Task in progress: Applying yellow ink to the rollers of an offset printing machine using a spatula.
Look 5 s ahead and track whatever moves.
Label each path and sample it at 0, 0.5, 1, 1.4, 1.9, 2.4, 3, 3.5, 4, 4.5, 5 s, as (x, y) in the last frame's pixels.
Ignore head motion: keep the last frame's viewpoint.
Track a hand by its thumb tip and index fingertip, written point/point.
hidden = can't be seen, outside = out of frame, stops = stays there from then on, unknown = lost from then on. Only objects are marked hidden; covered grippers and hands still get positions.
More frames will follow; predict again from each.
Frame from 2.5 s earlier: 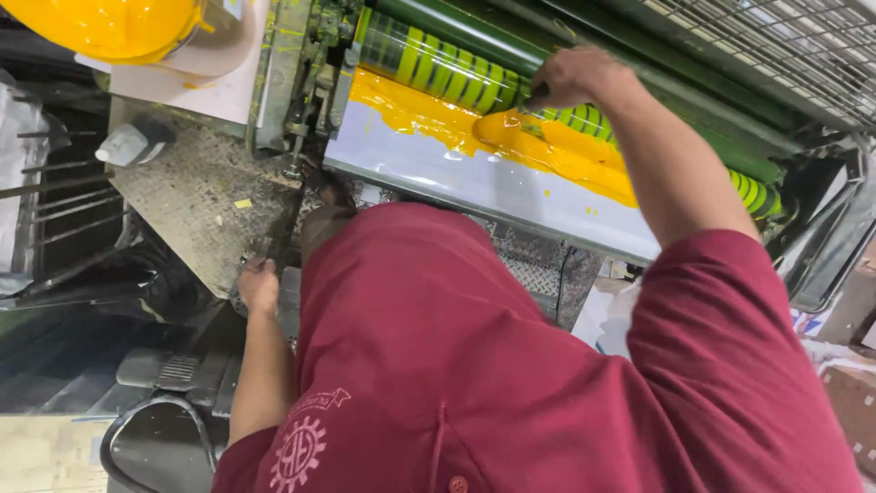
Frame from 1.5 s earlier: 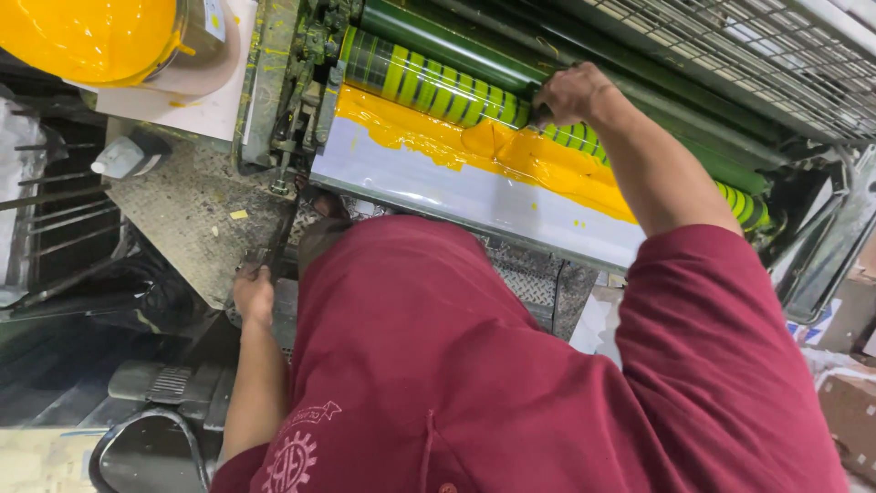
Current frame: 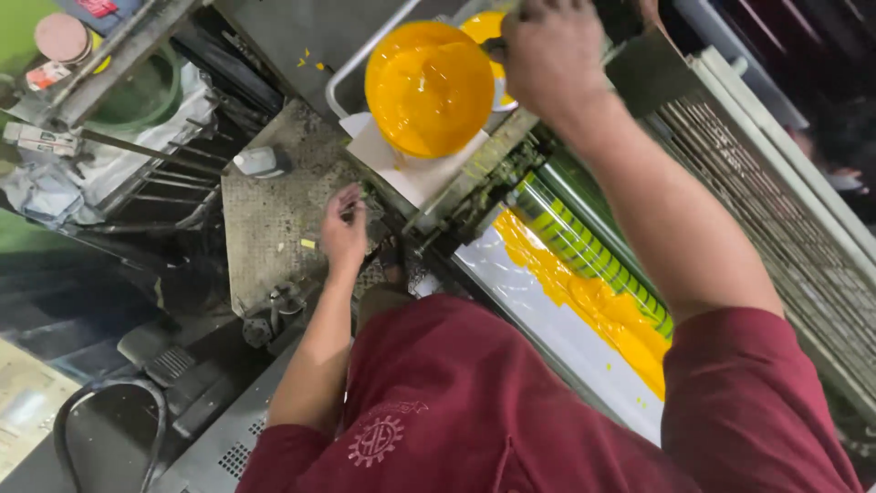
ink spatula with dark handle: (482, 51) (434, 51) (426, 90) (454, 105) (472, 116) (479, 114) (501, 140) (617, 263) (603, 248) (637, 266) (613, 263)
left hand: (359, 202)/(353, 189) (350, 196)/(345, 179) (333, 201)/(327, 186) (332, 211)/(327, 197) (335, 220)/(330, 207) (339, 286)/(332, 282) (335, 302)/(330, 298) (342, 312)/(336, 308) stops
right hand: (496, 54)/(515, 40) (444, 51)/(455, 37) (438, 91)/(441, 78) (471, 106)/(474, 94) (497, 117)/(485, 148) (491, 134)/(508, 114) (530, 148)/(515, 169) (627, 265)/(631, 256) (610, 251)/(630, 243) (653, 267)/(659, 263) (627, 262)/(622, 253)

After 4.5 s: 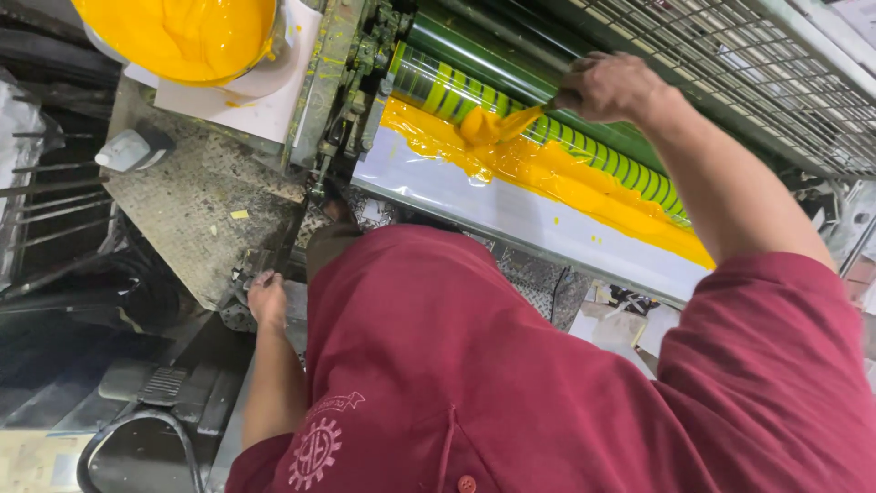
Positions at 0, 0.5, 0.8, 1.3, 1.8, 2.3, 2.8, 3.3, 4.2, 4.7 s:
ink spatula with dark handle: (539, 111) (520, 116) (535, 105) (569, 111) outside outside (196, 12) (252, 3) (238, 8) (576, 158)
left hand: (279, 272)/(273, 269) (275, 280)/(270, 277) (281, 276)/(276, 273) (277, 267)/(270, 262) (264, 255)/(258, 253) (262, 287)/(259, 288) (232, 264)/(228, 262) (251, 269)/(245, 270) (257, 275)/(253, 275) (291, 258)/(284, 259)
right hand: (554, 106)/(561, 98) (533, 110)/(527, 100) (550, 96)/(551, 84) (584, 116)/(586, 99) outside outside (214, 8)/outside (284, 1)/(296, 45) outside/(274, 56) (603, 167)/(596, 164)

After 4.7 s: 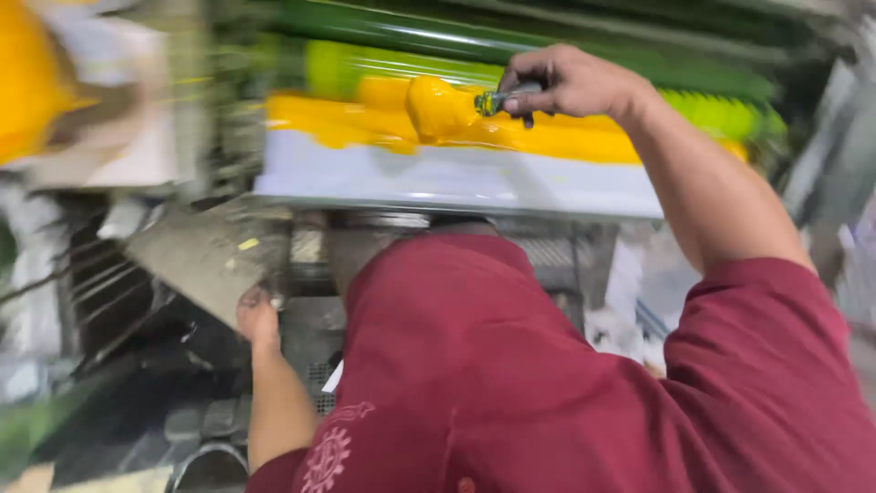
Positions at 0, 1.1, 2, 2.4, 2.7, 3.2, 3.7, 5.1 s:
ink spatula with dark handle: (479, 105) (715, 114) (655, 82) (644, 60) (618, 52) outside outside (4, 71)
left hand: (268, 286)/(263, 288) (355, 292)/(347, 292) (365, 325)/(359, 325) (352, 304)/(347, 303) (337, 291)/(330, 287) (295, 289)/(282, 287) (276, 321)/(274, 320) (253, 318)/(250, 315)
right hand: (510, 107)/(507, 104) (742, 114)/(760, 105) (654, 80)/(656, 57) (642, 55)/(646, 33) (640, 46)/(646, 29) outside outside outside

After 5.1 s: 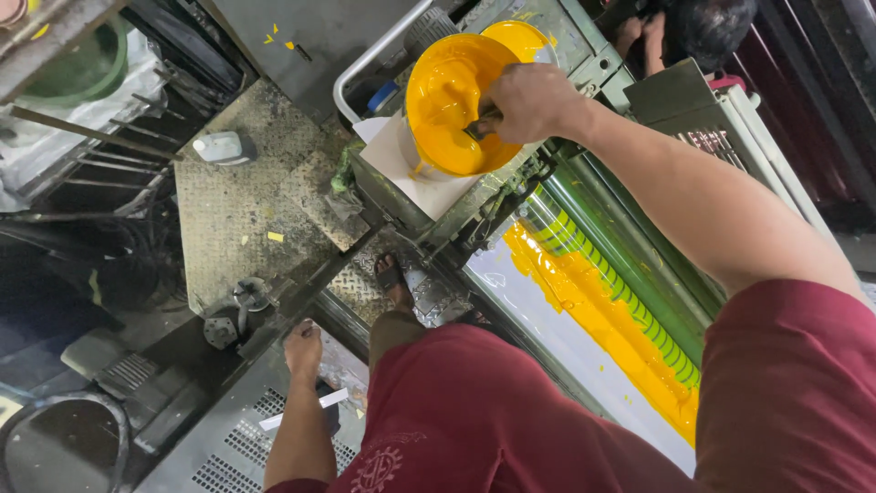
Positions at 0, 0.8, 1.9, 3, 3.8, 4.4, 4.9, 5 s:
ink spatula with dark handle: (474, 130) (492, 156) (597, 266) (736, 433) (748, 443) (730, 407) (739, 397) (740, 390)
left hand: (316, 326)/(309, 320) (320, 313)/(314, 308) (348, 341)/(340, 338) (418, 364)/(412, 357) (425, 358)/(418, 352) (403, 378)/(396, 371) (412, 362)/(407, 355) (410, 361)/(404, 353)
right hand: (488, 129)/(492, 115) (508, 173)/(514, 177) (620, 274)/(606, 282) (760, 443)/(762, 438) (757, 454)/(751, 434) (737, 406)/(741, 394) (747, 395)/(755, 392) (752, 394)/(758, 386)

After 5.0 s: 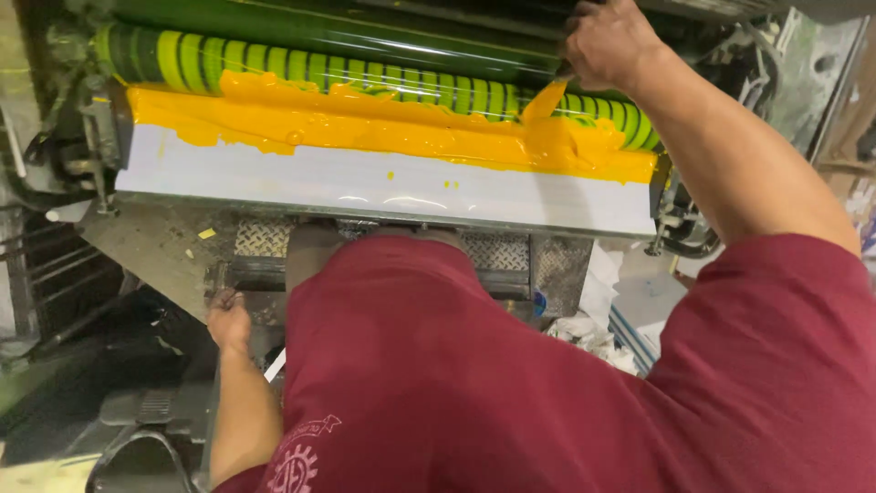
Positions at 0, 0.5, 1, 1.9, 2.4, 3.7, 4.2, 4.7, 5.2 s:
ink spatula with dark handle: (558, 85) (390, 130) outside outside outside outside (298, 125) (464, 112) (500, 124)
left hand: (241, 293)/(234, 289) (232, 300)/(228, 299) (99, 261)/(100, 258) (107, 292)/(112, 291) (96, 288)/(100, 286) (106, 288)/(106, 286) (176, 275)/(176, 273) (176, 276)/(173, 273) (194, 289)/(194, 288)
right hand: (572, 79)/(579, 61) (419, 117)/(428, 135) outside outside outside outside (365, 134)/(375, 110) (485, 117)/(495, 96) (531, 121)/(556, 115)

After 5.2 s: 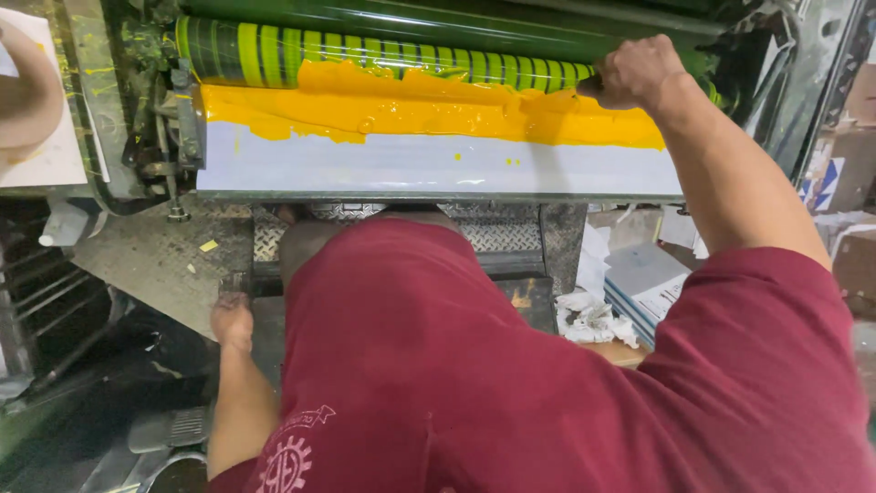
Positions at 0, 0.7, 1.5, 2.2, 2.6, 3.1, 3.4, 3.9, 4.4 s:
ink spatula with dark handle: (575, 93) (527, 76) (546, 55) (412, 71) outside outside outside outside hidden
left hand: (243, 294)/(241, 293) (247, 308)/(242, 305) (229, 293)/(220, 287) (243, 281)/(236, 282) (227, 313)/(222, 312) (171, 306)/(168, 301) (161, 268)/(158, 264) (292, 240)/(284, 226) (369, 235)/(368, 203)
right hand: (591, 90)/(611, 84) (527, 80)/(530, 63) (557, 49)/(573, 28) (443, 72)/(446, 74) outside (86, 47)/(18, 5) (136, 93)/(95, 52) (473, 227)/(453, 222) (487, 317)/(488, 310)

